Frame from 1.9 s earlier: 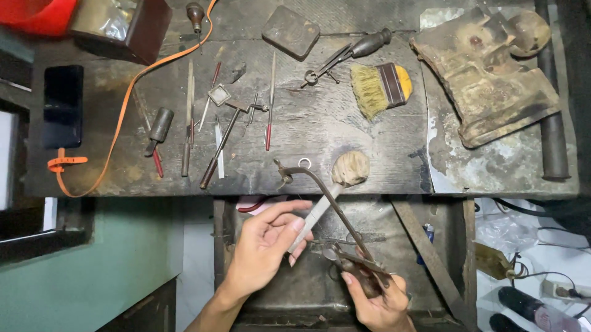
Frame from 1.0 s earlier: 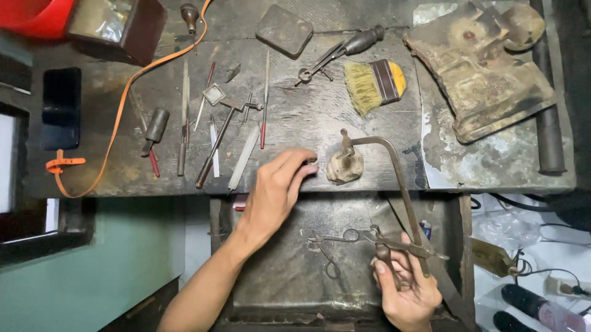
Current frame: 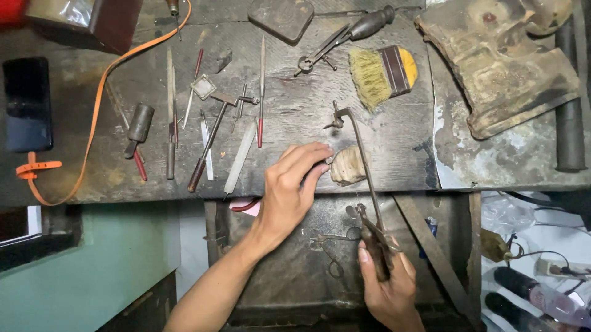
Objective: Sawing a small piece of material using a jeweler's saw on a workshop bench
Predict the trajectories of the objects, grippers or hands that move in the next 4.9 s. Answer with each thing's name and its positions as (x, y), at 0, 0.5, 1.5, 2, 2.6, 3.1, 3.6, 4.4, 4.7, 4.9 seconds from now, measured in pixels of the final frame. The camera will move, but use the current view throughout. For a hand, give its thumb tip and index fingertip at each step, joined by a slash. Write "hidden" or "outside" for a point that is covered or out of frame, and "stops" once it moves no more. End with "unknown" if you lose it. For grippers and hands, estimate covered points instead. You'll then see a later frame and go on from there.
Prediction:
jeweler's saw: (369, 189) (358, 191) (343, 189) (346, 194) (339, 186) (347, 194) (346, 191) (339, 177) (341, 190) (338, 176)
left hand: (326, 165)/(330, 154) (325, 166)/(328, 158) (320, 164)/(325, 163) (320, 163)/(324, 165) (319, 163)/(322, 168) (320, 163)/(323, 168) (321, 164)/(324, 165) (321, 164)/(322, 163) (319, 163)/(321, 167) (321, 165)/(322, 168)
right hand: (363, 255)/(369, 241) (360, 246)/(375, 225) (354, 243)/(355, 227) (356, 251)/(361, 238) (350, 243)/(355, 226) (356, 249)/(360, 234) (354, 249)/(355, 236) (348, 233)/(352, 216) (353, 246)/(353, 230) (350, 235)/(353, 222)

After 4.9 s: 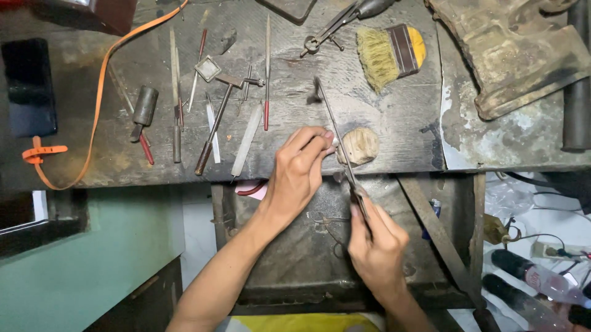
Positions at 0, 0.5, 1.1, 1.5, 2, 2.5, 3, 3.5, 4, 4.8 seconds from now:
jeweler's saw: (344, 157) (343, 163) (339, 147) (340, 149) (352, 176) (363, 160) (347, 164) (346, 164) (346, 165) (391, 163)
left hand: (328, 145)/(329, 148) (322, 144)/(327, 147) (322, 145)/(329, 147) (323, 145)/(330, 146) (325, 144)/(329, 148) (326, 145)/(329, 145) (328, 144)/(331, 145) (324, 143)/(327, 145) (321, 142)/(327, 147) (333, 145)/(337, 139)
right hand: (355, 215)/(359, 201) (357, 218)/(359, 199) (353, 206)/(356, 187) (354, 206)/(355, 185) (359, 225)/(360, 208) (367, 218)/(367, 211) (359, 217)/(360, 206) (362, 215)/(361, 198) (361, 216)/(361, 192) (400, 215)/(409, 197)

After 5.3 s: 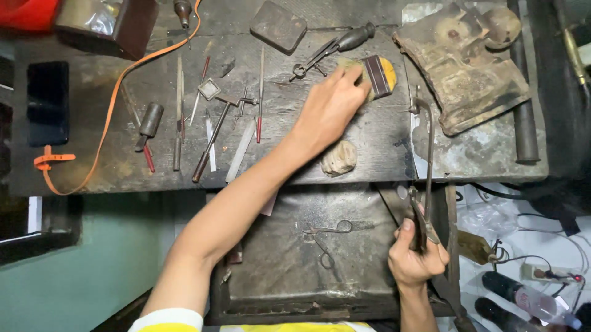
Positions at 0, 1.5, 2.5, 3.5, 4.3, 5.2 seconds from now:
jeweler's saw: (425, 173) (427, 173) (426, 175) (422, 174) (421, 175) (386, 179)
yellow-handled brush: (369, 77) (195, 78) (201, 71) stops
metal spring dividers: (313, 60) (313, 60) (285, 79) (179, 113) stops
pin vise with dark bulbous handle: (354, 39) (354, 39) (354, 39) (354, 39) (161, 106) hidden
long red-handled needle file: (260, 95) (230, 79) stops
left hand: (347, 90)/(356, 85) (222, 108)/(205, 117) (282, 99)/(277, 83) (255, 103)/(249, 88) (168, 129)/(168, 135) (198, 94)/(189, 86)
right hand: (412, 219)/(421, 210) (412, 219)/(407, 231) (412, 223)/(413, 223) (409, 222)/(419, 213) (408, 222)/(419, 213) (383, 231)/(391, 220)

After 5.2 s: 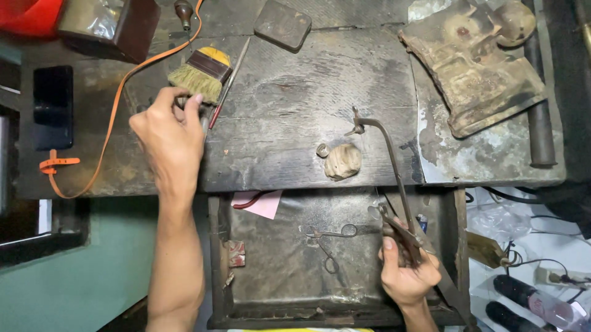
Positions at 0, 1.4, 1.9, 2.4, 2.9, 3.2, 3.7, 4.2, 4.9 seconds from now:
jeweler's saw: (392, 183) (368, 193) (395, 177) (388, 169) (364, 170) (351, 170) (350, 167) (357, 173) (335, 174)
small silver ring: (322, 150) (322, 150) (322, 148) (334, 142) (336, 142) (335, 141) (339, 140) (322, 158) (322, 160)
white candle: hidden (253, 103) (282, 102) stops
left hand: (198, 97)/(189, 89) (256, 111)/(251, 108) (322, 149)/(326, 137) (335, 145)/(336, 136) (335, 147)/(338, 135) (336, 147)/(335, 132) (336, 144)/(337, 138) (319, 157)/(321, 152) (315, 159)/(317, 159)
right hand: (388, 237)/(397, 225) (360, 248)/(370, 232) (375, 243)/(393, 222) (366, 242)/(387, 215) (361, 228)/(374, 205) (356, 222)/(363, 204) (353, 219)/(360, 204) (359, 227)/(361, 229) (340, 221)/(336, 220)

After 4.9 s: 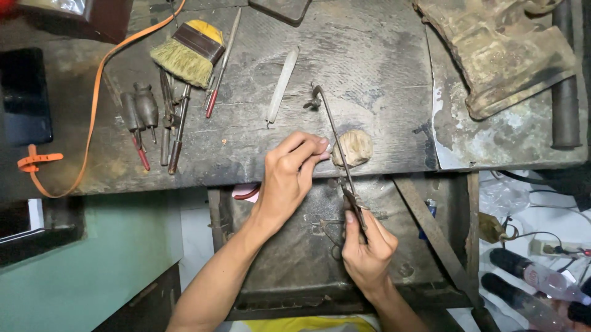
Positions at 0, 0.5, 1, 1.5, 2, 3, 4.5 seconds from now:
jeweler's saw: (344, 164) (341, 168) (346, 180) (334, 151) (344, 178) (338, 160) (334, 152)
right hand: (351, 214)/(346, 212) (349, 218)/(353, 203) (356, 229)/(359, 213) (350, 208)/(351, 191) (358, 226)/(359, 212) (352, 212)/(354, 197) (352, 208)/(352, 190)

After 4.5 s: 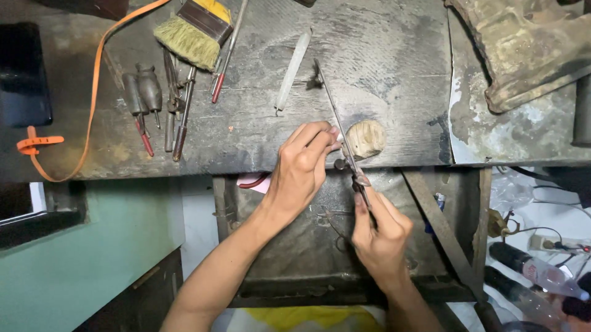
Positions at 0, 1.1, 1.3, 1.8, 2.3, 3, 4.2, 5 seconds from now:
jeweler's saw: (344, 143) (348, 153) (348, 153) (348, 154) (350, 165) (350, 168) (352, 153) (355, 176)
right hand: (360, 201)/(361, 183) (363, 206)/(364, 185) (361, 205)/(363, 186) (362, 209)/(361, 190) (365, 216)/(364, 195) (363, 217)/(363, 195) (361, 206)/(364, 190) (353, 227)/(356, 215)

